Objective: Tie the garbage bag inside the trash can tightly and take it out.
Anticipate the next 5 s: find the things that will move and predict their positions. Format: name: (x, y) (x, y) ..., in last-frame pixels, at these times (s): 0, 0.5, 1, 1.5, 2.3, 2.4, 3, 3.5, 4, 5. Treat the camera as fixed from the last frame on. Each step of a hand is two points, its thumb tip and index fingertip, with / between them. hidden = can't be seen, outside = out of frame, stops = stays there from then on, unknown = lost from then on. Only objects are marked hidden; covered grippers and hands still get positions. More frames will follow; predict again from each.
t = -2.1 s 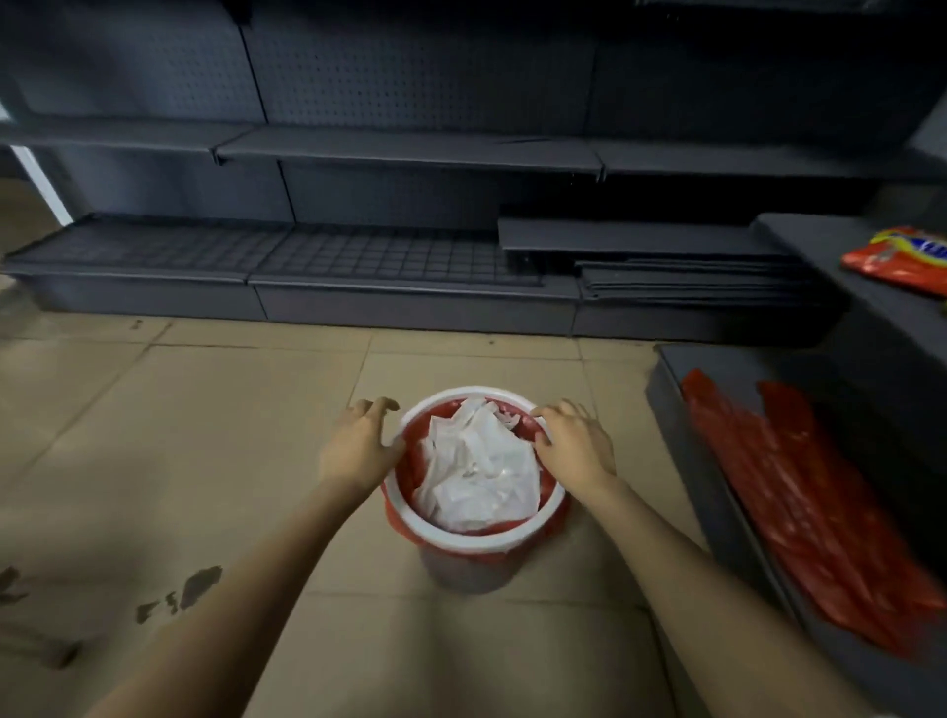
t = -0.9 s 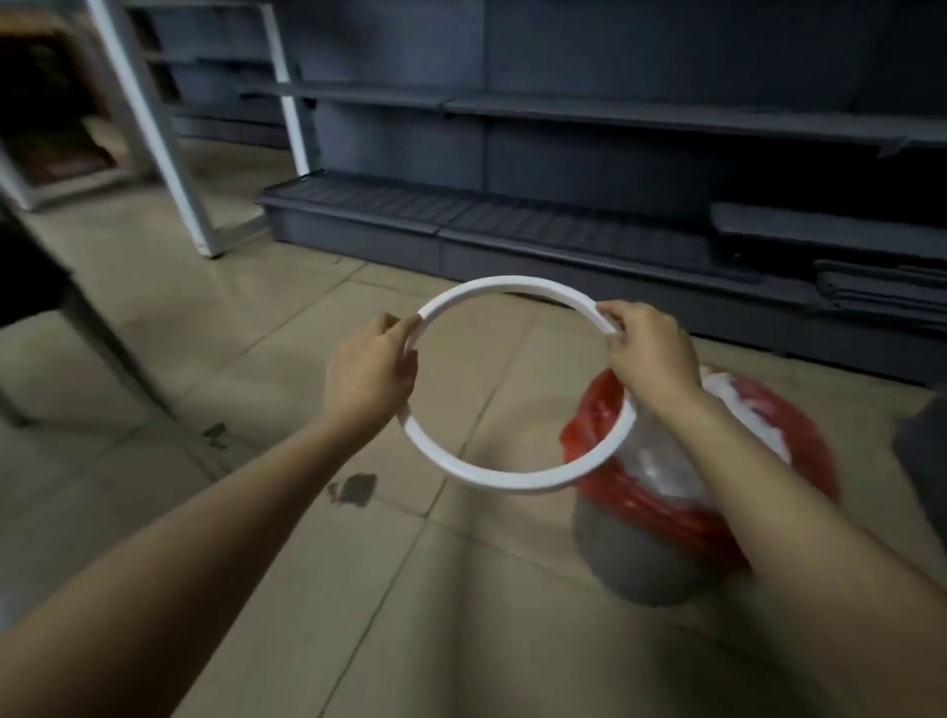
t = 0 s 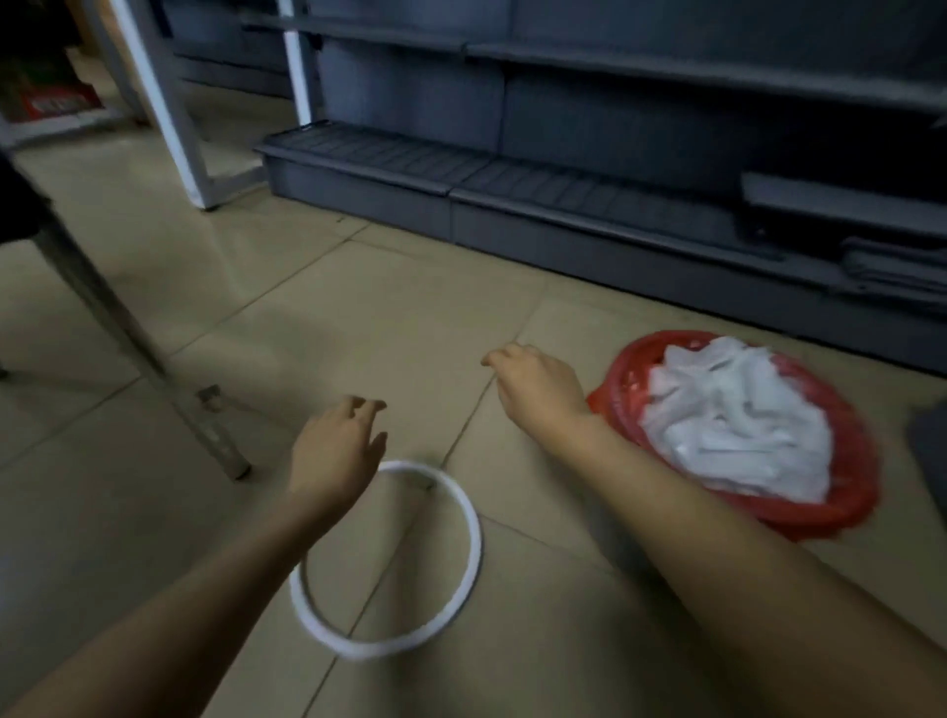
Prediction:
red garbage bag filled with white paper: (737, 429) (737, 429) (724, 430) (738, 434) (762, 406) (769, 407) (712, 403) (737, 405) (734, 405) (727, 408)
gray plastic trash can: (636, 533) (636, 533) (636, 533) (659, 535) (683, 501) (680, 503) (680, 503) (680, 503) (680, 503) (680, 539)
left hand: (385, 434)/(380, 404) (690, 358)/(696, 328) (620, 378)/(618, 370) (639, 333)/(651, 339) (662, 354)/(664, 338) (673, 350)/(671, 338) (617, 355)/(621, 339) (580, 366)/(580, 353) (573, 408)/(581, 399) (677, 206)/(676, 207)
right hand: (510, 375)/(488, 358) (900, 380)/(866, 351) (857, 424)/(862, 430) (894, 398)/(866, 400) (937, 419)/(912, 414) outside/(940, 425) (879, 460)/(872, 458) (922, 397)/(911, 395) (912, 409)/(906, 406) outside

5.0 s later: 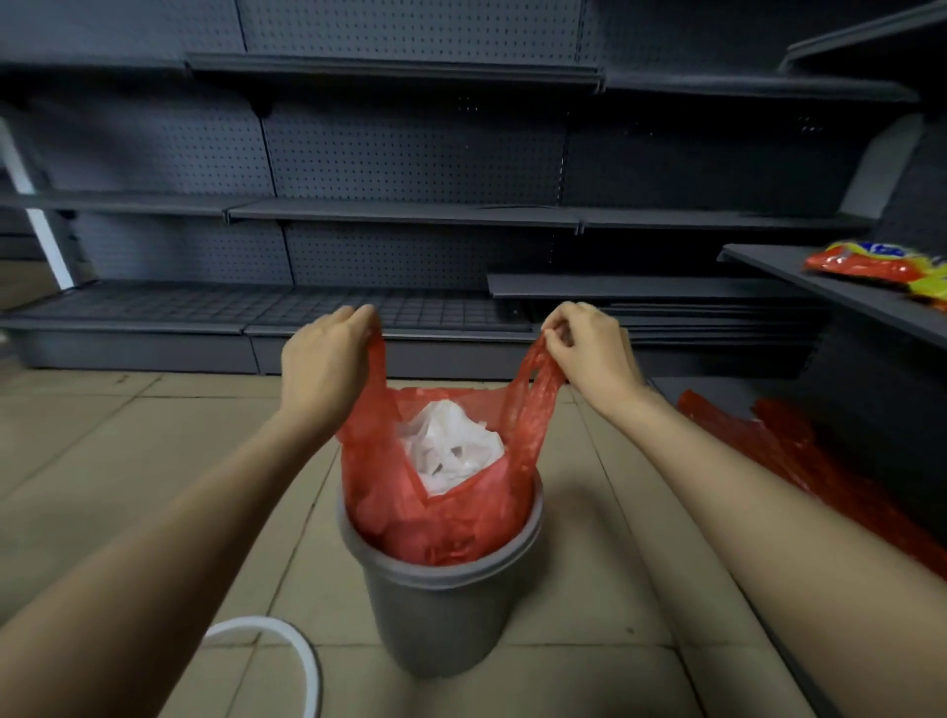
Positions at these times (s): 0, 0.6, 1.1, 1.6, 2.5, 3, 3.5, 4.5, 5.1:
red garbage bag filled with white paper: (442, 466) (440, 477) (439, 477) (438, 481) (440, 489) stops
left hand: (366, 333)/(368, 333) (415, 381)/(410, 379) (399, 379)/(383, 354) (428, 405)/(426, 391) (429, 417)/(413, 412) (447, 407)/(426, 416) (433, 398)/(439, 399) (433, 438)/(438, 428) (442, 435)/(438, 440)
right hand: (552, 330)/(545, 333) (511, 351)/(506, 354) (507, 406)/(507, 362) (470, 397)/(465, 385) (450, 428)/(433, 397) (442, 423)/(446, 407) (443, 416)/(434, 402) (442, 417)/(442, 401) (456, 436)/(450, 432)

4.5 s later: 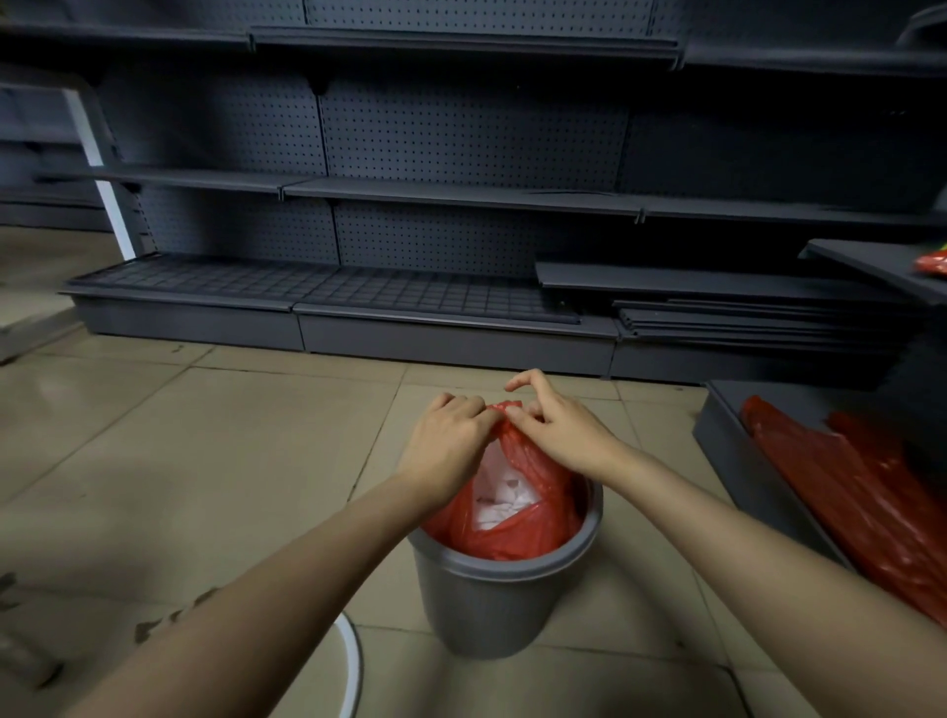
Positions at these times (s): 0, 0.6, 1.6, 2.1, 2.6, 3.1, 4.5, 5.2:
red garbage bag filled with white paper: (503, 490) (501, 490) (495, 481) (498, 462) (496, 481) (499, 487) (504, 478) (502, 477)
left hand: (491, 431)/(497, 420) (503, 429)/(497, 433) (490, 408)/(491, 400) (460, 352)/(452, 358) (380, 408)/(387, 405) (458, 378)/(454, 379) (534, 416)/(528, 401) (508, 390)/(516, 393)
right hand: (504, 410)/(505, 392) (518, 430)/(511, 426) (521, 399)/(520, 394) (544, 374)/(558, 373) (605, 438)/(615, 441) (566, 396)/(560, 395) (503, 384)/(499, 368) (542, 371)/(542, 375)

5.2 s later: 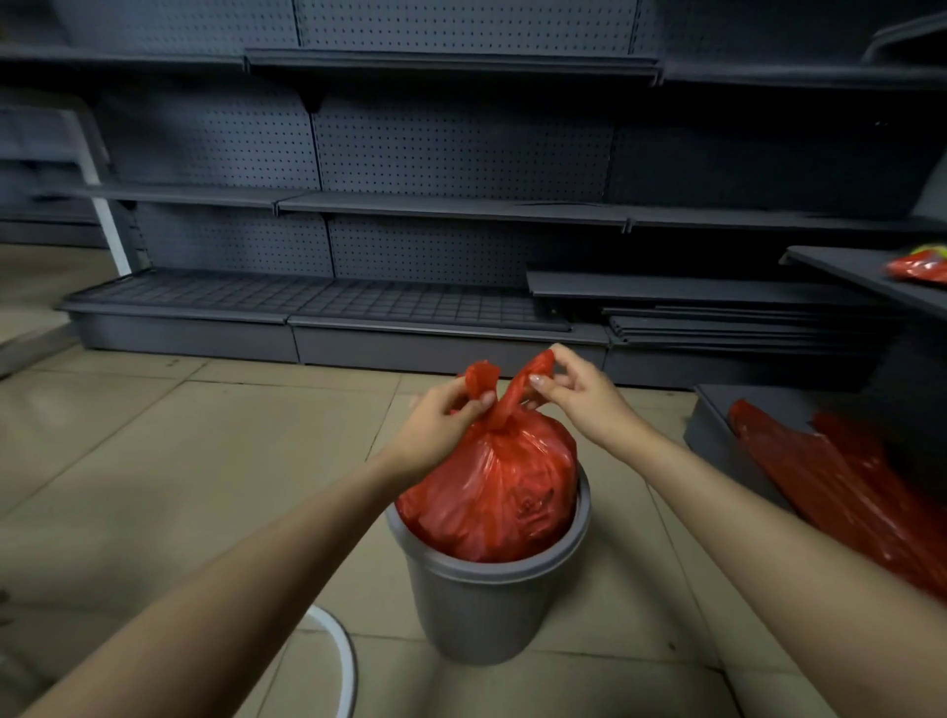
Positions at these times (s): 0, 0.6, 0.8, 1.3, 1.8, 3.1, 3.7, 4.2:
left hand: (494, 396)/(502, 399) (501, 411)/(489, 396) (492, 430)/(502, 412) (494, 435)/(491, 428) (489, 404)/(486, 394) (496, 402)/(485, 412) (485, 399)/(482, 391) (424, 425)/(427, 417)
right hand: (527, 377)/(527, 381) (524, 377)/(517, 381) (523, 379)/(521, 389) (500, 415)/(512, 388) (501, 416)/(501, 387) (491, 421)/(503, 409) (504, 416)/(516, 412) (519, 422)/(530, 421)

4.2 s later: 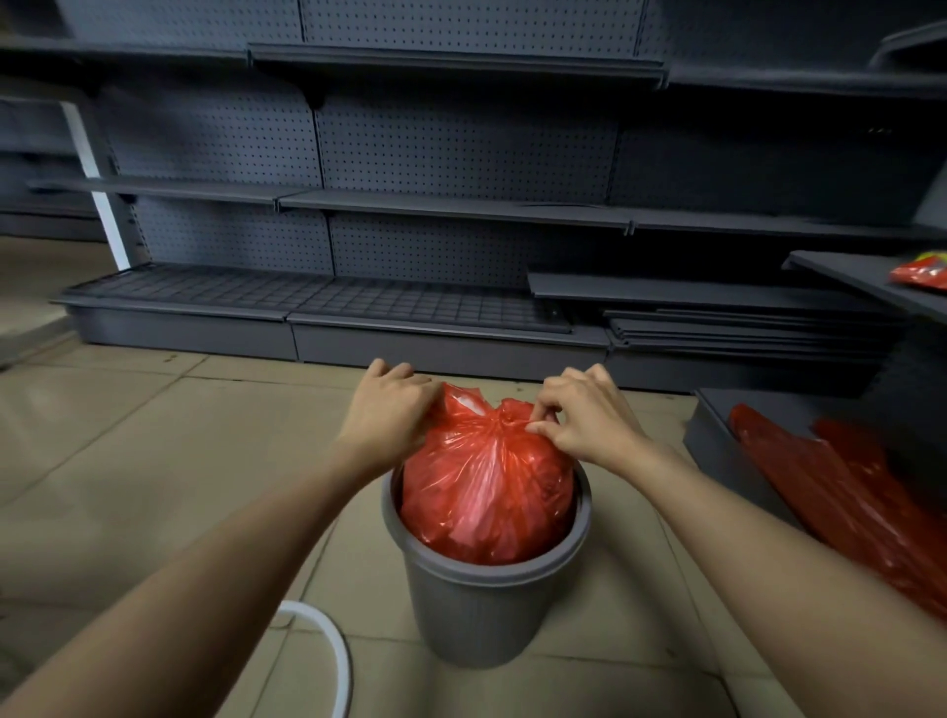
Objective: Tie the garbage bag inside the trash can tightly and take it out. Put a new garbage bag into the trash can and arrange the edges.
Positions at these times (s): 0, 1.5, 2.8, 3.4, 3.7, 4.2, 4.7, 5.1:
red garbage bag filled with white paper: (487, 480) (480, 306) hidden hidden hidden hidden hidden hidden
left hand: (425, 425)/(428, 416) (469, 32)/(452, 78) unknown
right hand: (521, 423)/(532, 422) (549, 67)/(560, 78) unknown

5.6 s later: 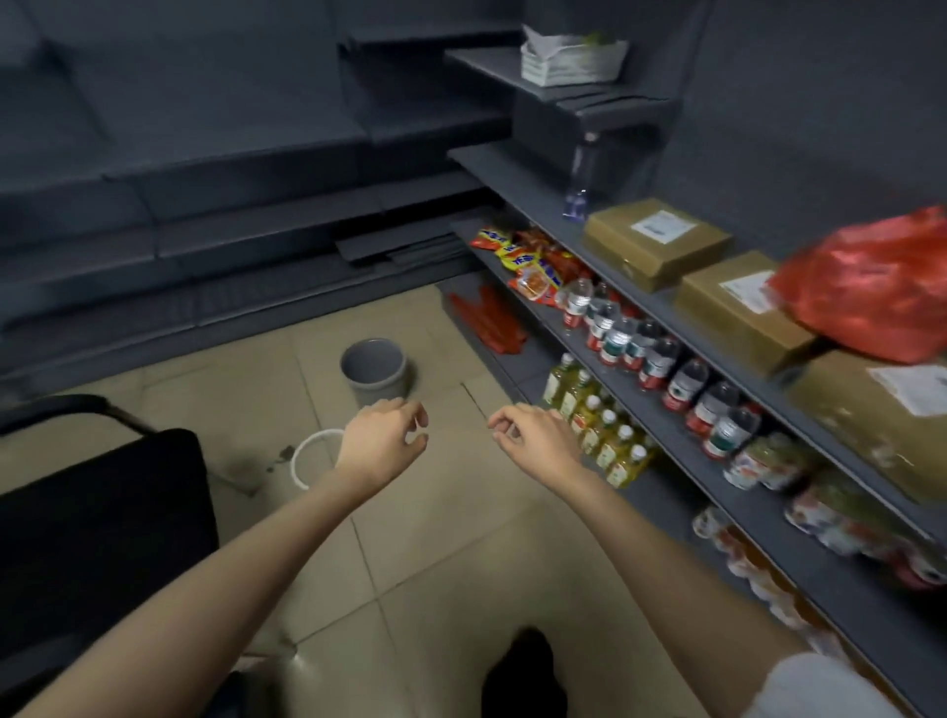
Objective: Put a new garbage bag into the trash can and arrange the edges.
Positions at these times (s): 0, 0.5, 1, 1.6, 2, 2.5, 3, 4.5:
empty red plastic bag: (487, 318) (487, 318) (487, 318) (487, 318) (491, 320) (464, 318) (374, 291) (350, 356)
left hand: (426, 432)/(423, 421) (417, 302)/(413, 302) (413, 255)/(410, 256) (449, 313)/(447, 310) (445, 326)/(443, 322) (436, 314)/(434, 314) (367, 297)/(362, 296) (333, 345)/(322, 343)
right hand: (497, 431)/(491, 425) (469, 298)/(464, 298) (455, 251)/(453, 251) (474, 313)/(473, 310) (470, 325)/(477, 319) (449, 313)/(447, 310) (368, 286)/(367, 282) (355, 347)/(356, 347)

